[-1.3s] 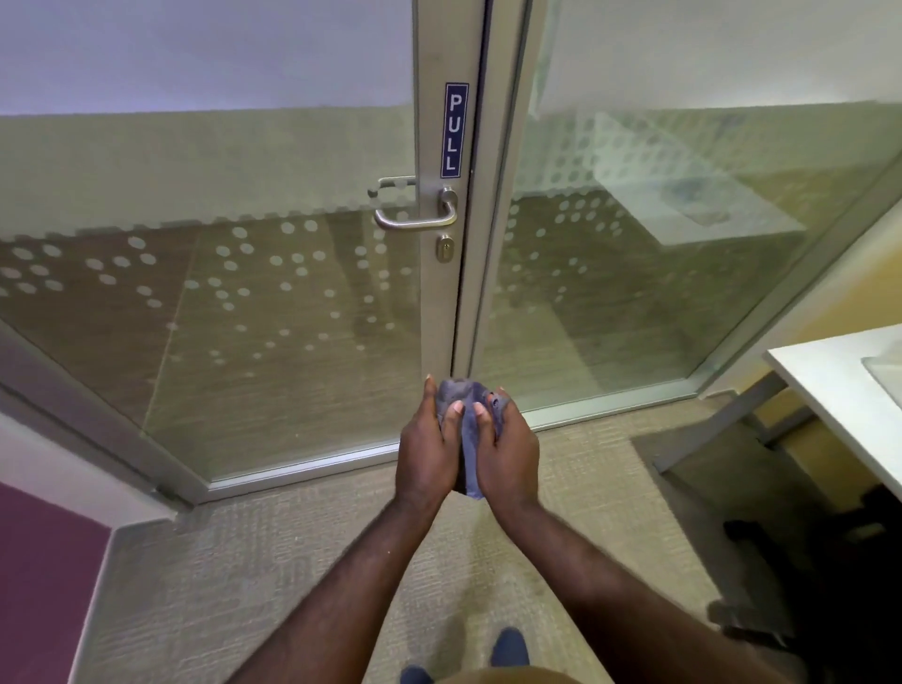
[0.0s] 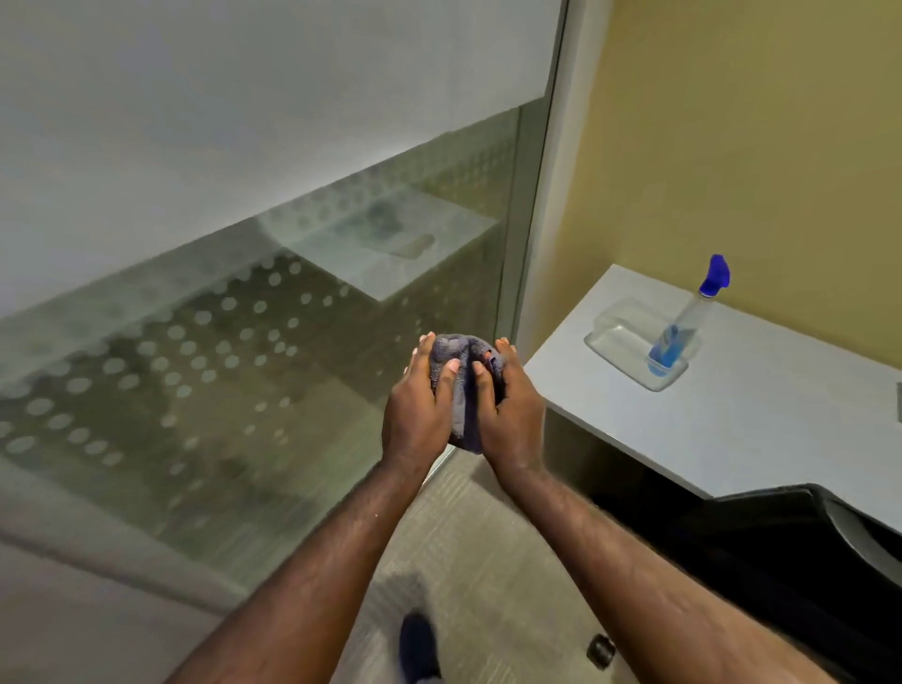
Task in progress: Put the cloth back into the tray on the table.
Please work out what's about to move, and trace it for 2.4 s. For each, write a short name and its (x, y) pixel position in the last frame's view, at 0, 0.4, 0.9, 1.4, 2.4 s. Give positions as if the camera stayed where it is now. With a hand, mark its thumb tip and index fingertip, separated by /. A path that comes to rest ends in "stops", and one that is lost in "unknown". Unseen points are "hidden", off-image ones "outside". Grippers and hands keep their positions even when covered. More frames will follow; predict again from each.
folded gray cloth: (467, 385) (533, 317) (621, 284) (646, 288) (632, 323)
left hand: (453, 354)/(431, 326) (530, 291)/(518, 264) (621, 267)/(613, 247) (646, 276)/(637, 263) (637, 312)/(631, 296)
right hand: (481, 362)/(497, 337) (551, 303)/(575, 290) (635, 270)/(658, 270) (657, 278)/(672, 282) (646, 320)/(637, 329)

